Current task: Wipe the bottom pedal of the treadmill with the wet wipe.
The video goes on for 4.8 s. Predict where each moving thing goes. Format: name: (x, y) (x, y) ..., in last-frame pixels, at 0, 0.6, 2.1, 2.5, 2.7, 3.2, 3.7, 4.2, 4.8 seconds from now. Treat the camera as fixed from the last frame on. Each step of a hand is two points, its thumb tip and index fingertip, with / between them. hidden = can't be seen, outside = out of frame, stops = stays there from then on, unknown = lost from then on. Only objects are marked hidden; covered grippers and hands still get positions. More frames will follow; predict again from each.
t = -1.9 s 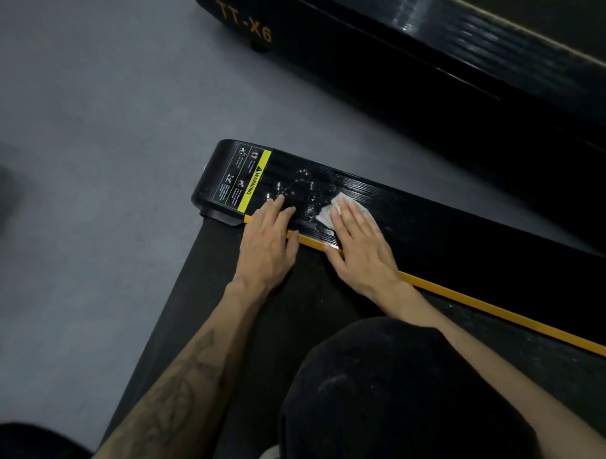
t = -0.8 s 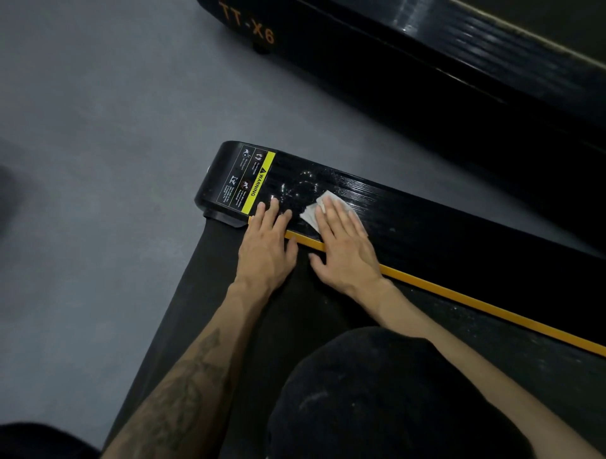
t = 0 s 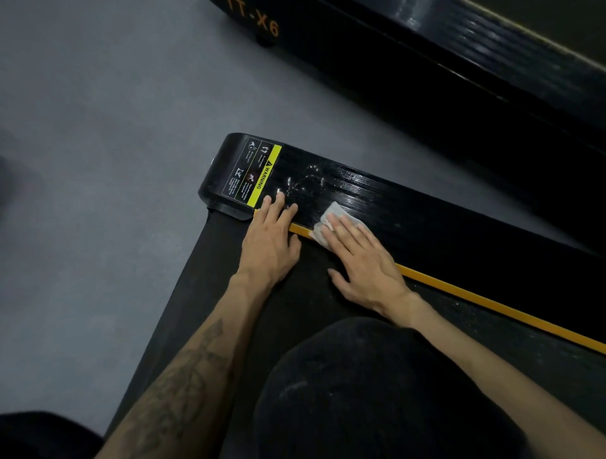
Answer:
white wet wipe: (334, 223) (336, 206) (328, 193) (331, 199) (317, 182) (325, 175) (324, 170) (322, 169) (309, 167)
left hand: (295, 231)/(290, 198) (299, 229)/(293, 197) (298, 224)/(290, 208) (299, 224)/(292, 206) (298, 224)/(291, 207) (300, 226)/(291, 207) (299, 225)/(292, 207) (298, 225)/(293, 205) (275, 213)/(261, 187)
right hand: (329, 270)/(328, 224) (332, 235)/(334, 196) (321, 218)/(328, 184) (329, 224)/(334, 191) (304, 211)/(315, 177) (315, 203)/(323, 169) (314, 194)/(322, 162) (312, 193)/(321, 160) (296, 199)/(305, 164)

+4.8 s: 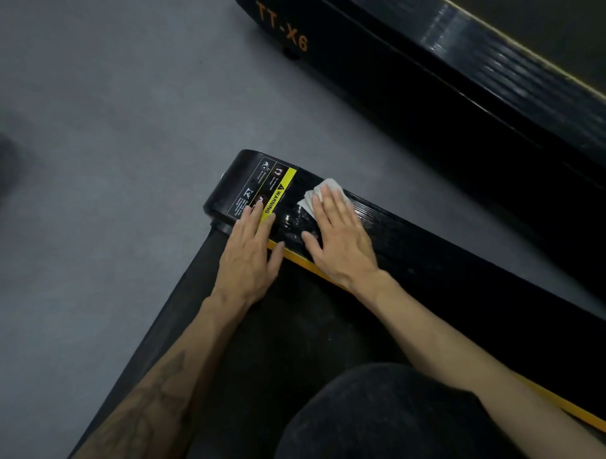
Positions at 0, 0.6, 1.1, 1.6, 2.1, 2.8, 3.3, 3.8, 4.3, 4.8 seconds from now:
white wet wipe: (324, 198) (319, 213) (312, 203) (303, 210) (291, 211) (302, 232) (303, 236) (283, 225) (282, 205) (287, 192)
left hand: (281, 243)/(270, 213) (283, 242)/(271, 210) (282, 243)/(271, 211) (282, 244)/(271, 211) (268, 240)/(271, 210) (263, 244)/(267, 208) (266, 250)/(265, 211) (254, 247)/(251, 212) (258, 244)/(255, 217) (255, 238)/(255, 218)
right hand: (306, 231)/(320, 193) (313, 253)/(313, 216) (303, 243)/(306, 204) (297, 252)/(299, 211) (285, 253)/(284, 214) (309, 273)/(299, 233) (312, 279)/(303, 237) (294, 260)/(283, 222) (285, 240)/(281, 200) (292, 220)/(288, 183)

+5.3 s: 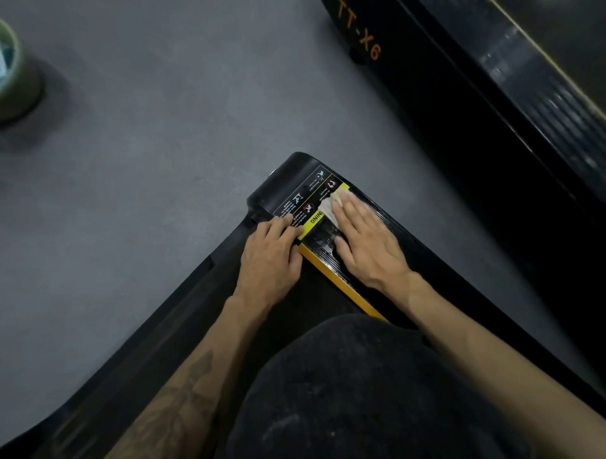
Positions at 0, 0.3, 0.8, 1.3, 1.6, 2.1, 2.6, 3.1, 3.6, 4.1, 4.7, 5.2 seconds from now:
white wet wipe: (336, 205) (325, 196) (321, 189) (313, 192) (320, 191) (312, 198) (306, 208) (296, 225) (295, 228) (285, 229) (276, 204) (271, 198)
left hand: (297, 246)/(299, 225) (295, 249)/(298, 226) (295, 243)/(292, 218) (288, 249)/(287, 218) (287, 247)/(286, 215) (286, 246)/(286, 215) (281, 249)/(281, 209) (273, 246)/(272, 212) (266, 245)/(261, 214) (259, 251)/(258, 225) (258, 248)/(259, 221) (283, 251)/(261, 213)
right hand: (337, 236)/(339, 198) (319, 233)/(321, 197) (311, 221)/(317, 187) (306, 228)/(310, 192) (317, 219)/(319, 185) (312, 228)/(312, 192) (312, 241)/(305, 205) (307, 259)/(291, 225) (306, 265)/(294, 230) (295, 267)/(282, 232) (281, 240)/(274, 205) (280, 225)/(269, 198)

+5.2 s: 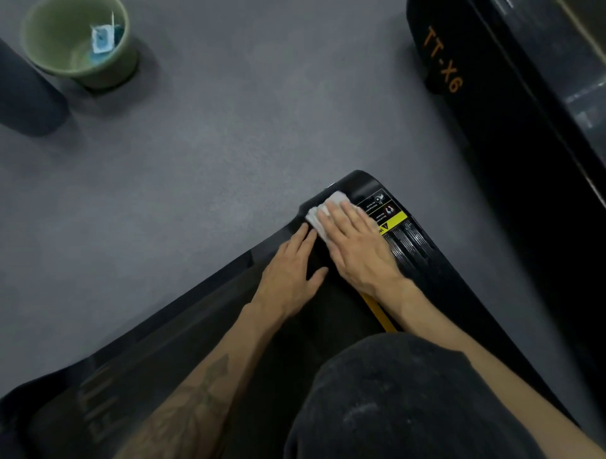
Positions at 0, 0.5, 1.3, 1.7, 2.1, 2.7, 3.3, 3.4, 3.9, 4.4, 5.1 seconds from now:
white wet wipe: (328, 211) (328, 211) (347, 188) (350, 188) (350, 187) (340, 186) (312, 207) (322, 202) (314, 218) (315, 220) (273, 177)
left hand: (327, 266)/(314, 224) (323, 267)/(312, 226) (323, 264)/(312, 224) (322, 263)/(312, 224) (321, 263)/(311, 224) (318, 261)/(311, 224) (297, 263)/(292, 236) (294, 261)/(288, 236) (280, 257)/(271, 233) (285, 249)/(275, 218) (216, 222)/(193, 147)
right hand: (331, 240)/(324, 211) (323, 236)/(323, 209) (344, 203)/(349, 175) (346, 203)/(354, 175) (342, 201)/(354, 173) (323, 199)/(333, 178) (310, 229)/(307, 205) (321, 219)/(322, 194) (316, 243)/(309, 220) (324, 234)/(316, 213) (287, 200)/(275, 162)

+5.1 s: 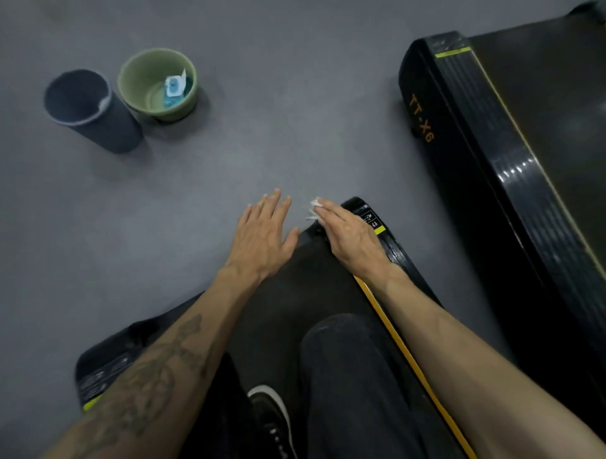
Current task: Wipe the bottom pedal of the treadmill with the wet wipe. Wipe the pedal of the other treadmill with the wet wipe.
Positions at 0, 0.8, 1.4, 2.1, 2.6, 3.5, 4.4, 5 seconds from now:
white wet wipe: (317, 210) hidden hidden hidden outside outside outside outside

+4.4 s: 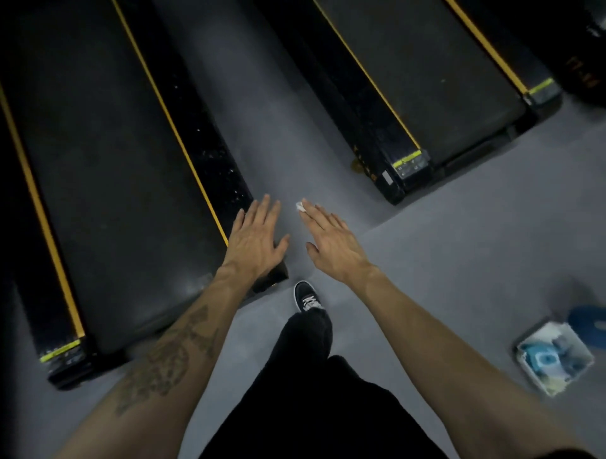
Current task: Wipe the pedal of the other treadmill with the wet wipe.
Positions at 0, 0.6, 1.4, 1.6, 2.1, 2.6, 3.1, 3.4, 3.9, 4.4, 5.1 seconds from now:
white wet wipe: (301, 206) (248, 165) (244, 200) (244, 211) (251, 236) (259, 259) (260, 255) (260, 257) (260, 258) (261, 256) (263, 263)
left hand: (286, 233)/(274, 198) (251, 190)/(223, 172) (272, 220)/(237, 228) (273, 227)/(242, 242) (274, 245)/(256, 260) (270, 264)/(260, 274) (268, 265)/(256, 276) (269, 265)/(256, 275) (271, 265)/(258, 276) (273, 266)/(259, 278) (275, 272)/(265, 284)
right hand: (310, 242)/(304, 202) (273, 187)/(247, 160) (277, 202)/(243, 198) (276, 211)/(243, 210) (275, 230)/(250, 235) (278, 252)/(260, 260) (278, 247)/(262, 257) (278, 249)/(263, 261) (280, 255)/(260, 262) (286, 251)/(264, 259) (282, 252)/(264, 265)

